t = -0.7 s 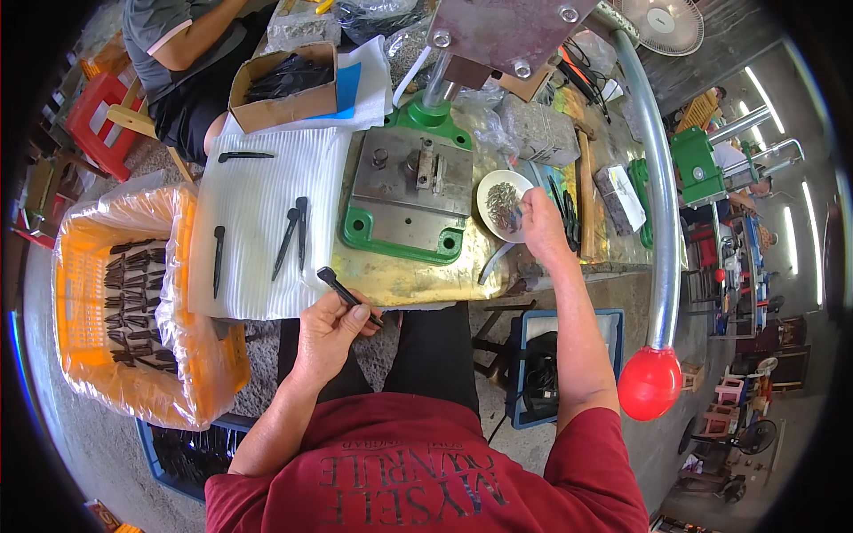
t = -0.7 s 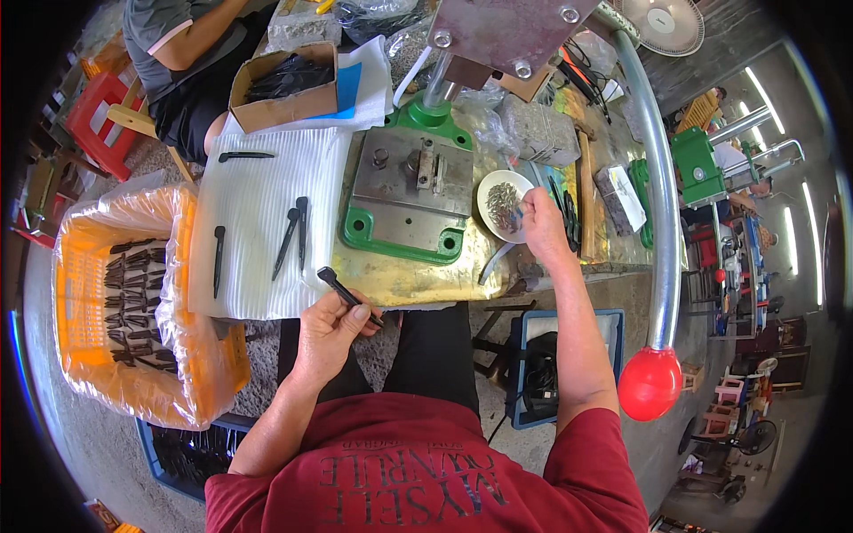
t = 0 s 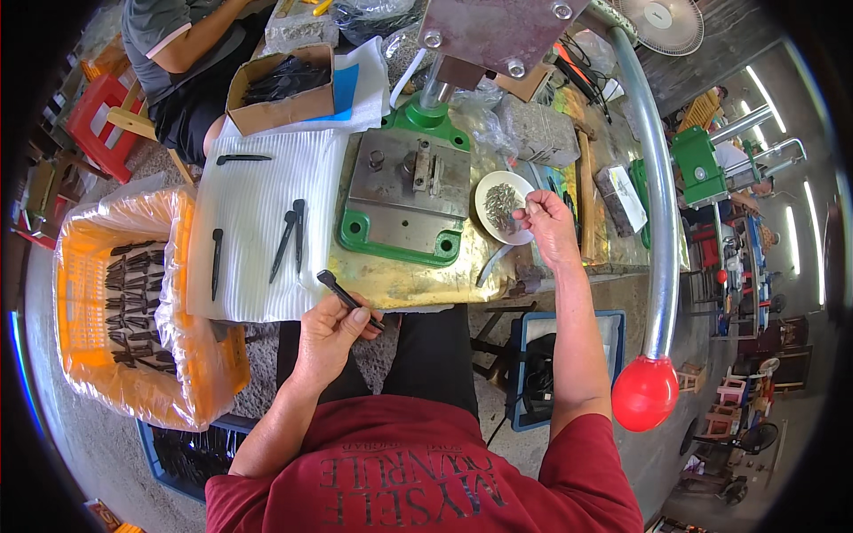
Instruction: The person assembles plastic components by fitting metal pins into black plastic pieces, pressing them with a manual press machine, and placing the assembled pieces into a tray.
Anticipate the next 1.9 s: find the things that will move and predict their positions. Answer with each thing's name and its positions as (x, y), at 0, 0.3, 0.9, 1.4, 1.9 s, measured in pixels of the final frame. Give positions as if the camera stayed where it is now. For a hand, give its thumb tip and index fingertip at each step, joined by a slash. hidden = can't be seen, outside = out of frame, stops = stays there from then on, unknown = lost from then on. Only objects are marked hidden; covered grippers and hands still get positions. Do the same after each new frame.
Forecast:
black plastic stick with round head: (349, 300) (353, 299) (359, 296) (414, 269) (398, 277)
small metal pin: (517, 215) (518, 215) (519, 210) (439, 280) (418, 290)
left hand: (366, 309)/(371, 304) (369, 309)/(374, 305) (377, 305)/(383, 304) (427, 283)/(432, 281) (412, 290)/(415, 294)
right hand: (530, 203)/(528, 198) (537, 201)/(535, 198) (536, 198)/(531, 201) (447, 273)/(446, 274) (424, 290)/(431, 294)

